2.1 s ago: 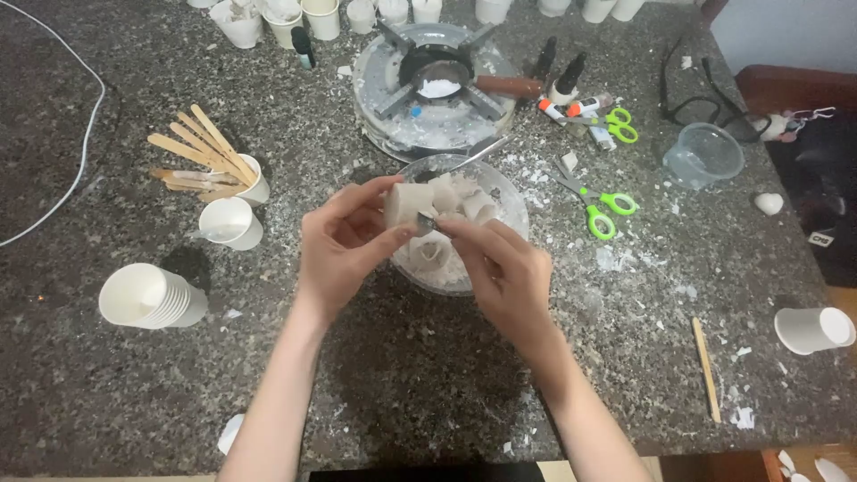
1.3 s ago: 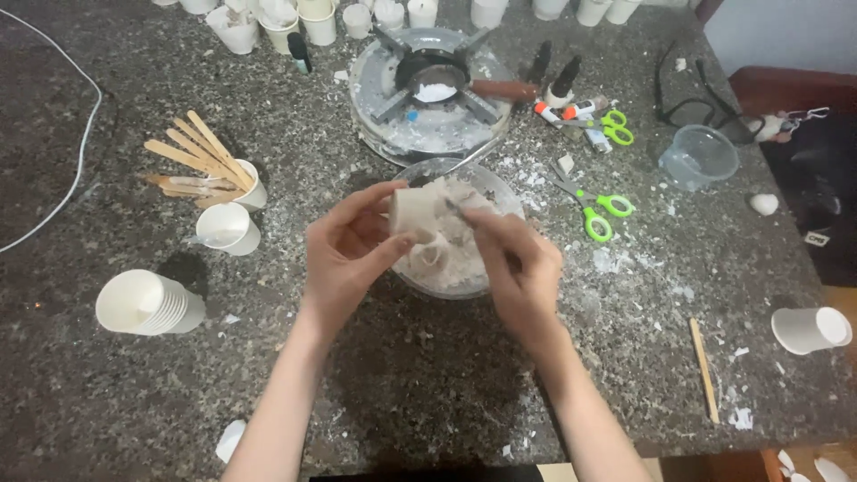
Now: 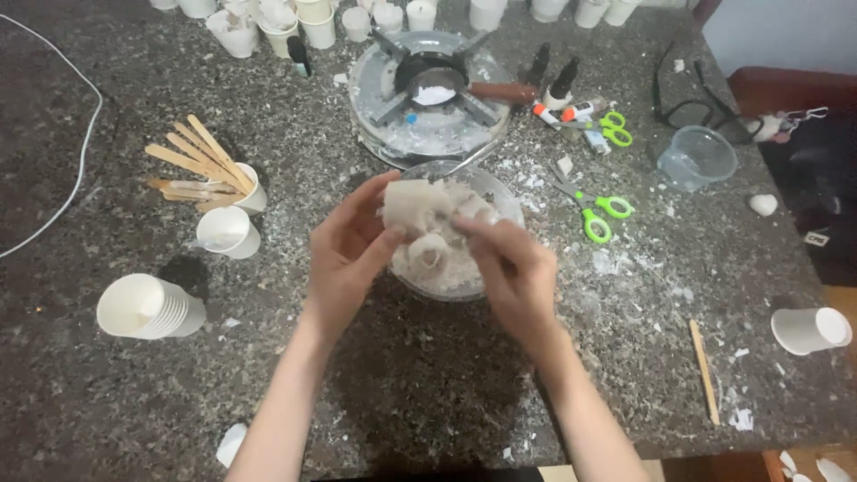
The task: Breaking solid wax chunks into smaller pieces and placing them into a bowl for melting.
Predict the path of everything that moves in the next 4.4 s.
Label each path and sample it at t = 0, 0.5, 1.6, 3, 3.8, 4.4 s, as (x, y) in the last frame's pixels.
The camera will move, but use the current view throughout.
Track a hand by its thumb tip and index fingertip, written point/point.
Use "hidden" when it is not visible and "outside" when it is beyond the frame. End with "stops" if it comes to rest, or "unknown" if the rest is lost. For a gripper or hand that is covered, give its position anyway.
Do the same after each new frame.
small metal blade: (446, 217) (456, 208) (441, 214) (422, 234) (417, 235) (439, 217)
left hand: (410, 233)/(399, 176) (414, 240)/(402, 178) (440, 251)/(415, 180) stops
right hand: (473, 233)/(456, 223) (483, 226)/(467, 211) (472, 230)/(452, 216) (450, 247)/(435, 234) (448, 247)/(430, 237) (467, 232)/(449, 219)

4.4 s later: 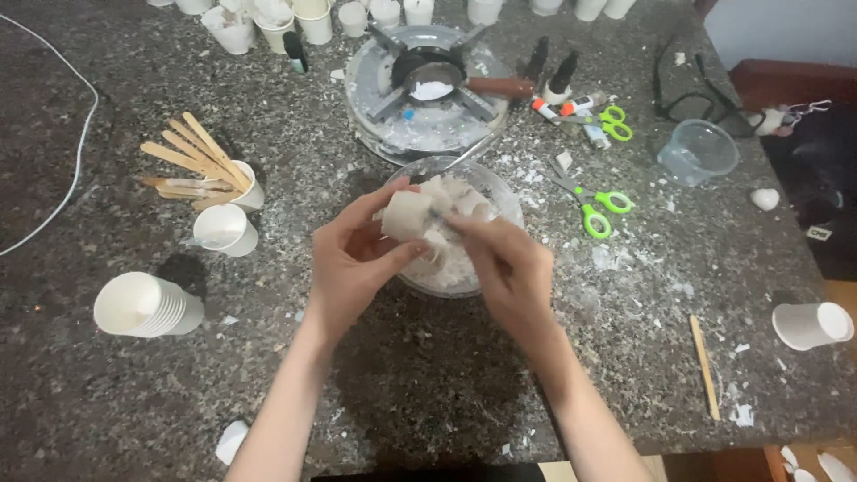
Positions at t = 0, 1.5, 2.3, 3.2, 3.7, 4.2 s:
cylindrical white wax chunk: (407, 216) (413, 232) (407, 225) (414, 231) (409, 223) (411, 223)
small metal blade: (438, 214) (436, 213) (417, 237) (430, 223) (426, 221) (426, 216)
left hand: (433, 249)/(410, 179) (445, 269)/(416, 207) (433, 258)/(405, 200) (443, 267)/(415, 206) (441, 250)/(414, 195) (438, 251)/(414, 199)
right hand: (467, 228)/(448, 216) (461, 230)/(445, 215) (450, 249)/(429, 237) (453, 235)/(431, 228) (459, 236)/(439, 226) (458, 232)/(438, 218)

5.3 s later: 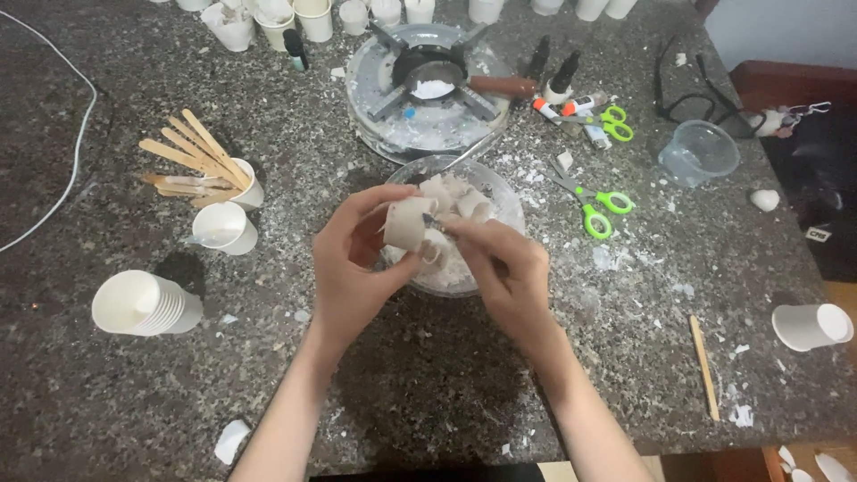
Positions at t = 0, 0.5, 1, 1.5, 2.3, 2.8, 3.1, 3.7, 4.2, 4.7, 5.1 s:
cylindrical white wax chunk: (407, 224) (402, 222) (401, 222) (405, 226) (387, 220) (371, 236) (378, 237) (377, 235) (378, 234) (378, 237) (382, 240)
small metal blade: (431, 221) (428, 227) (426, 230) (440, 210) (401, 238) (375, 255) (392, 232) (380, 248) (385, 254) (385, 249) (396, 231)
left hand: (430, 247)/(410, 192) (426, 243)/(410, 189) (424, 242)/(409, 186) (431, 249)/(412, 192) (322, 199)/(396, 192) (341, 213)/(362, 219) (353, 212)/(369, 221) (349, 213)/(365, 220) (346, 212)/(366, 220) (344, 209)/(368, 222) (351, 210)/(372, 223)
right hand: (460, 232)/(441, 220) (458, 235)/(437, 223) (457, 241)/(439, 229) (468, 228)/(450, 214) (437, 252)/(416, 235) (415, 268)/(394, 255) (426, 252)/(407, 235) (416, 262)/(397, 248) (417, 263)/(400, 248) (420, 262)/(402, 249) (427, 252)/(412, 243)

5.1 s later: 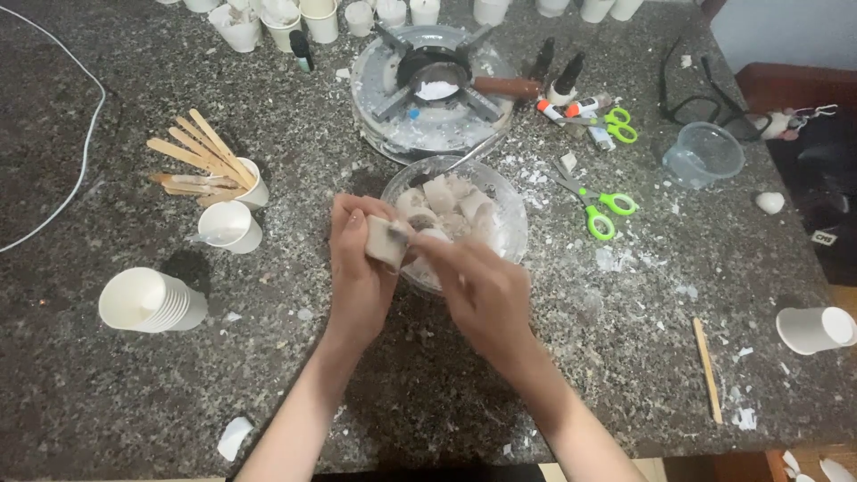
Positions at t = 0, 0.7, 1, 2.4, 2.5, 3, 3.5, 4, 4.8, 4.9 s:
cylindrical white wax chunk: (387, 241) (384, 238) (385, 239) (384, 237) (385, 237) (384, 237) (393, 245) (413, 179) (385, 203) (386, 204)
small metal blade: (400, 232) (393, 253) (399, 236) (392, 247) (392, 245) (392, 239) (435, 202) (439, 177) (391, 218) (391, 218)
left hand: (357, 211)/(377, 224) (352, 211)/(378, 225) (354, 210)/(376, 222) (354, 210)/(374, 224) (356, 210)/(375, 223) (354, 211)/(373, 223) (362, 214)/(383, 226) (393, 154)/(393, 175) (344, 175)/(377, 187) (344, 175)/(377, 186)
right hand: (431, 253)/(417, 244) (428, 265)/(411, 253) (434, 255)/(415, 242) (426, 258)/(407, 246) (427, 261)/(408, 247) (427, 254)/(411, 240) (465, 223)/(446, 211) (464, 192)/(446, 174) (426, 238)/(407, 220) (425, 239)/(408, 222)

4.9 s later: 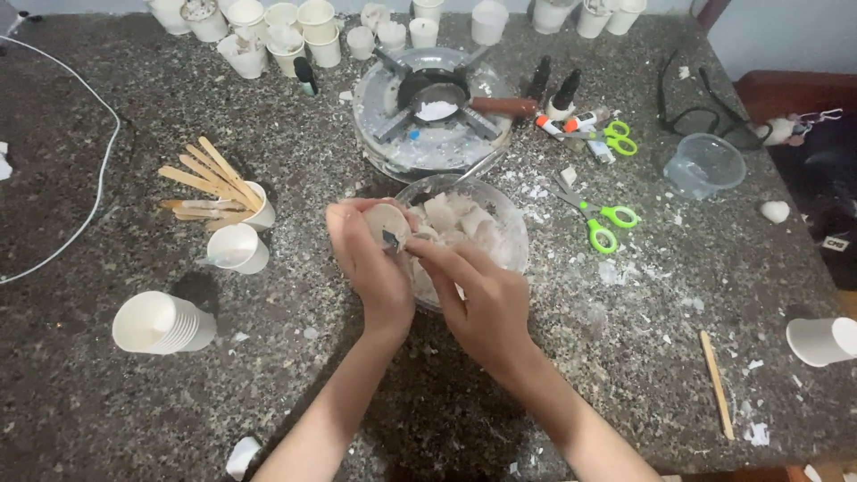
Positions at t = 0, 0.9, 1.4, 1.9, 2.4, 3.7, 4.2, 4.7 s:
small metal blade: (392, 240) (410, 242) (408, 239) (409, 249) (412, 252) (402, 261) (432, 228) (408, 256)
left hand: (345, 201)/(378, 210) (370, 209)/(387, 217) (366, 211)/(381, 218) (369, 208)/(379, 220) (350, 194)/(394, 217) (331, 203)/(389, 220) stops
right hand: (426, 259)/(409, 243) (442, 254)/(425, 242) (442, 253)/(421, 238) (440, 258)/(425, 248) (446, 262)/(426, 249) (439, 269)/(415, 260) (458, 250)/(437, 235) (441, 261)/(420, 256)

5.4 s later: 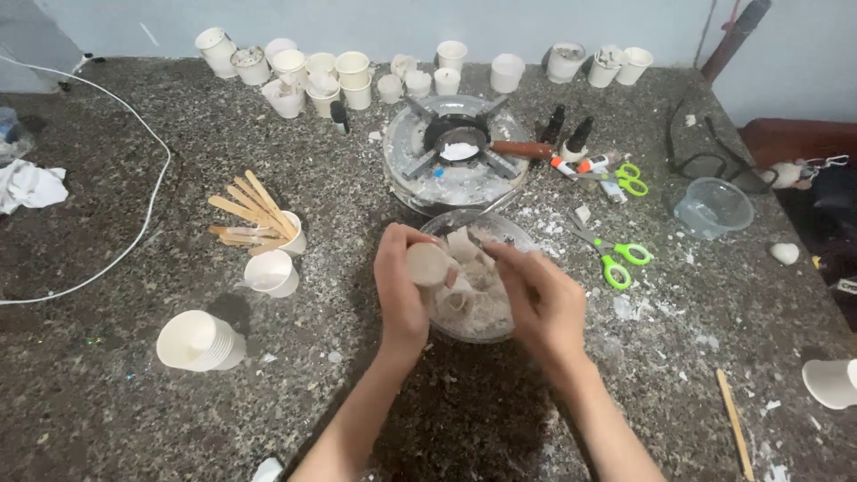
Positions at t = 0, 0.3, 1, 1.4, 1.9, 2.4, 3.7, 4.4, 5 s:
cylindrical white wax chunk: (426, 264) (436, 247) (411, 243) (414, 249) (418, 249) (424, 251) (423, 252) (436, 263) (422, 252)
small metal blade: (474, 238) (486, 235) (430, 268) (425, 271) (429, 261) (466, 232) (432, 268) (462, 244) (437, 266)
left hand: (388, 228)/(422, 252) (439, 229)/(422, 228) (386, 232)/(402, 226) (388, 242)/(404, 237) (395, 242)/(406, 236) (401, 234)/(423, 243) (390, 240)/(412, 238) (401, 250)/(425, 250) (381, 235)/(415, 241)
right hand: (502, 260)/(490, 248) (510, 255)/(496, 237) (458, 291)/(441, 270) (461, 292)/(439, 272) (459, 289)/(443, 267) (492, 259)/(475, 242) (462, 283)/(441, 268) (489, 264)/(469, 246) (470, 283)/(451, 271)

